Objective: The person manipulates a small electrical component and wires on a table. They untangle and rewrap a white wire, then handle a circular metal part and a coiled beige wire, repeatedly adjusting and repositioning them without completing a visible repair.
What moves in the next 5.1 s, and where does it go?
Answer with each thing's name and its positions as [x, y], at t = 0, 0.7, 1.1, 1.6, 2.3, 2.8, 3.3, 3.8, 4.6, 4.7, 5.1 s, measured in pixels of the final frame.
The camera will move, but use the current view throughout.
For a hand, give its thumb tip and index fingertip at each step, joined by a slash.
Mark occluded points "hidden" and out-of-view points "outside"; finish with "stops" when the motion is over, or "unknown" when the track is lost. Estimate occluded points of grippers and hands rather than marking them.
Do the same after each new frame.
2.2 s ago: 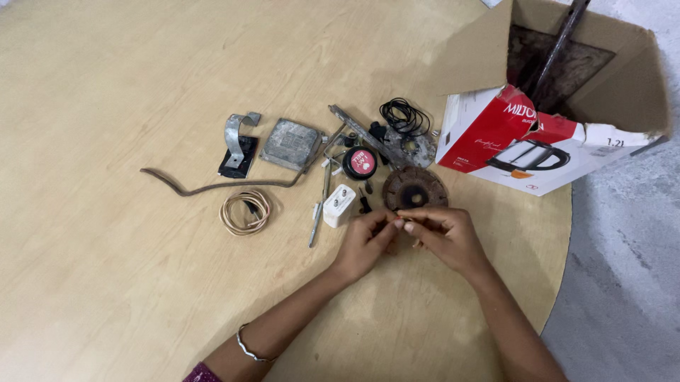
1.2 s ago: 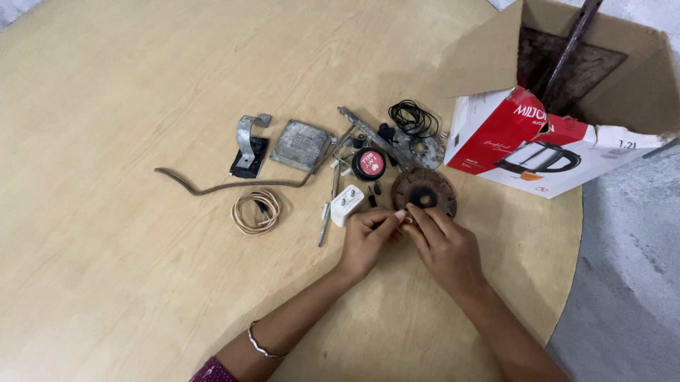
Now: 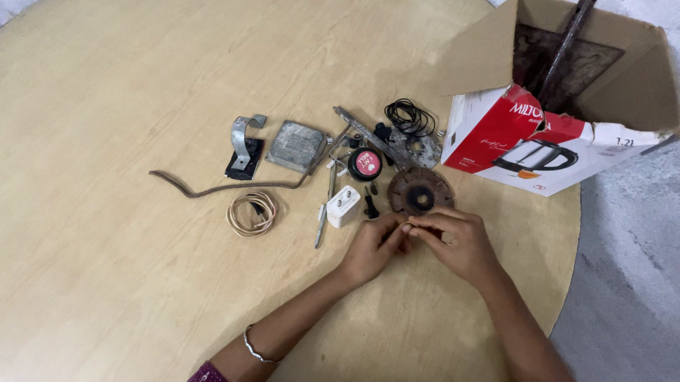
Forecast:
small red component with thin wire: [409, 228] [404, 221] [406, 224] [418, 243] [407, 232] [416, 255] [415, 255] [397, 235] [406, 247] stops
left hand: [407, 226]/[410, 231] [401, 221]/[408, 225] [401, 220]/[410, 220] [416, 236]/[411, 244] [401, 224]/[403, 234] [417, 238]/[417, 254] [420, 241]/[419, 258] [395, 217]/[400, 237] [406, 231]/[402, 255] [408, 236]/[407, 260] [408, 232]/[406, 254]
right hand: [412, 232]/[412, 217] [408, 224]/[405, 213] [412, 220]/[408, 211] [426, 237]/[413, 229] [411, 226]/[408, 237] [418, 245]/[420, 255] [421, 242]/[425, 259] [403, 226]/[403, 239] [417, 241]/[417, 255] [416, 244]/[414, 259] [415, 243]/[421, 256]

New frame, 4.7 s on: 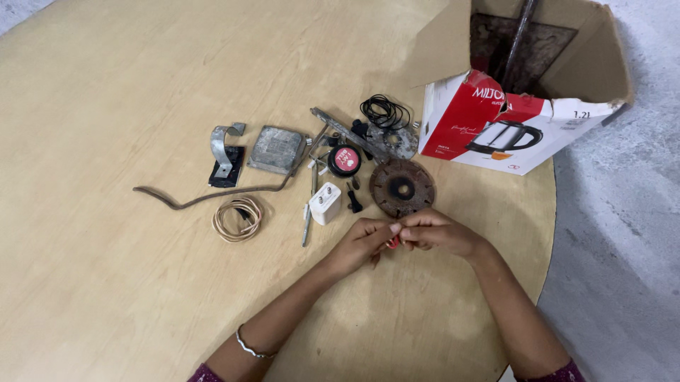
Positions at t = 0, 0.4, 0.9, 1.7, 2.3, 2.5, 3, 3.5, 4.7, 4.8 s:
small red component with thin wire: [394, 241] [394, 236] [390, 229] [393, 233] [400, 231] [401, 228] [399, 217] hidden hidden hidden
left hand: [394, 224]/[395, 248] [393, 220]/[394, 242] [389, 215]/[393, 235] [386, 213]/[395, 237] [392, 218]/[400, 234] [394, 218]/[399, 234] stops
right hand: [402, 232]/[402, 246] [401, 230]/[409, 243] [395, 226]/[402, 241] [395, 227]/[398, 240] [400, 220]/[402, 234] [398, 220]/[402, 231] [400, 218]/[404, 228] [512, 135]/[505, 154] [340, 177]/[336, 140] [343, 180]/[340, 138]

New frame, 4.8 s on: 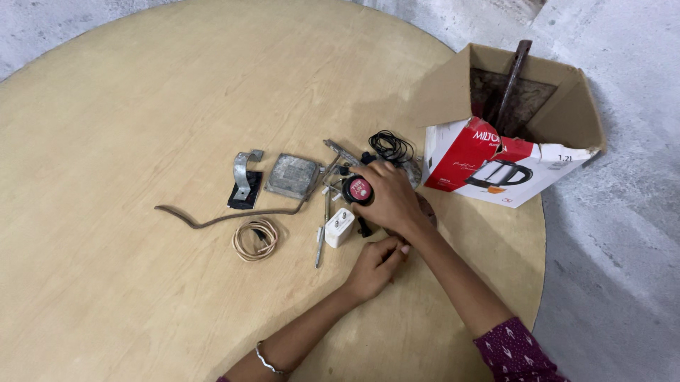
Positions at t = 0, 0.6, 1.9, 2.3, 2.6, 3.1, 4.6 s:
round black and metal bell with pink label: [358, 190] [404, 205] [410, 238] [409, 239] [411, 240] [412, 241] [424, 228]
left hand: [405, 247]/[404, 261] [404, 254]/[408, 262] [398, 249]/[400, 234] [398, 248]/[397, 227] [400, 251]/[397, 228] [399, 251]/[397, 230] [417, 237]/[415, 215]
right hand: [355, 207]/[354, 169] [399, 221]/[422, 190] [425, 246]/[413, 223] [425, 248]/[415, 224] [425, 252]/[413, 225] [428, 256]/[416, 226] [439, 237]/[431, 213]

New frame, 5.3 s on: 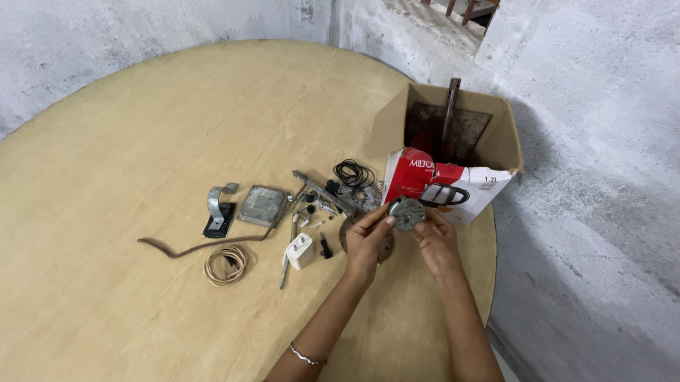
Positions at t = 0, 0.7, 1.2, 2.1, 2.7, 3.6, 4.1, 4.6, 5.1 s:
round black and metal bell with pink label: [407, 214] [449, 171] hidden hidden hidden hidden hidden hidden hidden
left hand: [391, 220]/[390, 204] [429, 178]/[428, 167] [431, 167]/[436, 160] [366, 255]/[372, 262] [360, 255]/[362, 280] [366, 259]/[367, 278] [368, 262]/[366, 281] [367, 263]/[368, 273] [369, 265]/[368, 270]
right hand: [420, 225]/[419, 209] [464, 185]/[469, 185] [475, 179]/[478, 176] [392, 232]/[396, 230] [373, 263]/[373, 243] [366, 245]/[389, 240] [383, 239]/[389, 240] [392, 236]/[392, 231] [395, 235]/[391, 232]

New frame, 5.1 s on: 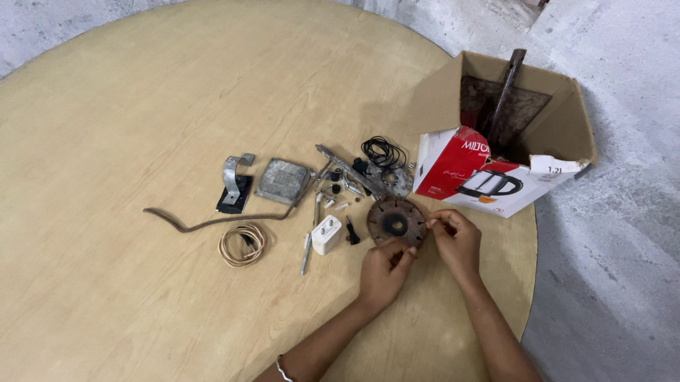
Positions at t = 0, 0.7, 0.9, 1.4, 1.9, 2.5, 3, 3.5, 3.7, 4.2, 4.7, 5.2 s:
coiled beige wire: [242, 244] [242, 244] [242, 244] [242, 244] [248, 236] [307, 275] [370, 283] [384, 278] [385, 281] [385, 272] [384, 269] [388, 266]
left hand: [413, 250]/[410, 255] [413, 249]/[408, 256] [415, 248]/[409, 255] [404, 278]/[401, 276] [247, 262]/[238, 251] [311, 304]/[310, 292] [366, 299]/[363, 298] [366, 276]/[372, 277] [367, 276]/[371, 275] [365, 275]/[369, 268] [381, 300]/[380, 285] [375, 293]/[369, 284]
right hand: [436, 220]/[431, 216] [436, 219]/[433, 213] [435, 219]/[433, 213] [399, 238]/[399, 233] [336, 292]/[332, 288] [338, 285]/[345, 263] [385, 276]/[373, 264] [405, 266]/[397, 263] [400, 268]/[391, 263] [405, 251]/[400, 250] [415, 233]/[412, 235] [420, 289]/[409, 287]

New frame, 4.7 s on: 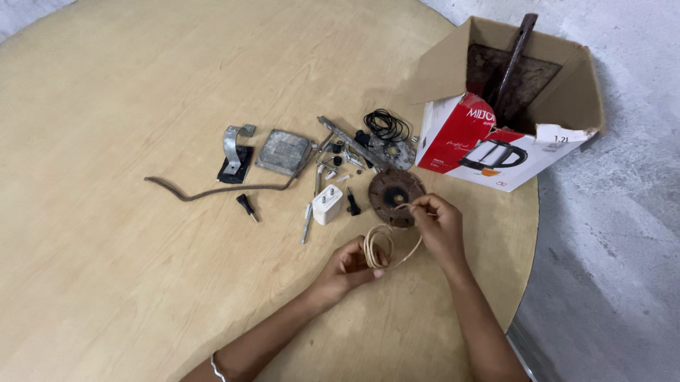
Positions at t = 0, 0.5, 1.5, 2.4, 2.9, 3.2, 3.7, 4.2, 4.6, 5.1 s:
coiled beige wire: [384, 244] [388, 241] [383, 233] [400, 231] [400, 217] [396, 219] [398, 216] [401, 215] [378, 239] [371, 247]
left hand: [380, 273]/[379, 258] [374, 266]/[368, 257] [359, 243]/[370, 250] [362, 245]/[361, 252] [359, 246]/[359, 251] [362, 247]/[363, 255] [350, 236]/[352, 257] [364, 244]/[370, 245] [379, 260]/[367, 238] [381, 263]/[362, 237]
right hand: [416, 208]/[412, 210] [420, 262]/[408, 260] [443, 195]/[416, 195] [446, 194]/[444, 188] [359, 265]/[368, 250] [368, 271]/[372, 261] [416, 227]/[417, 226] [424, 219]/[415, 214] [382, 244]/[376, 244] [370, 238]/[368, 240]

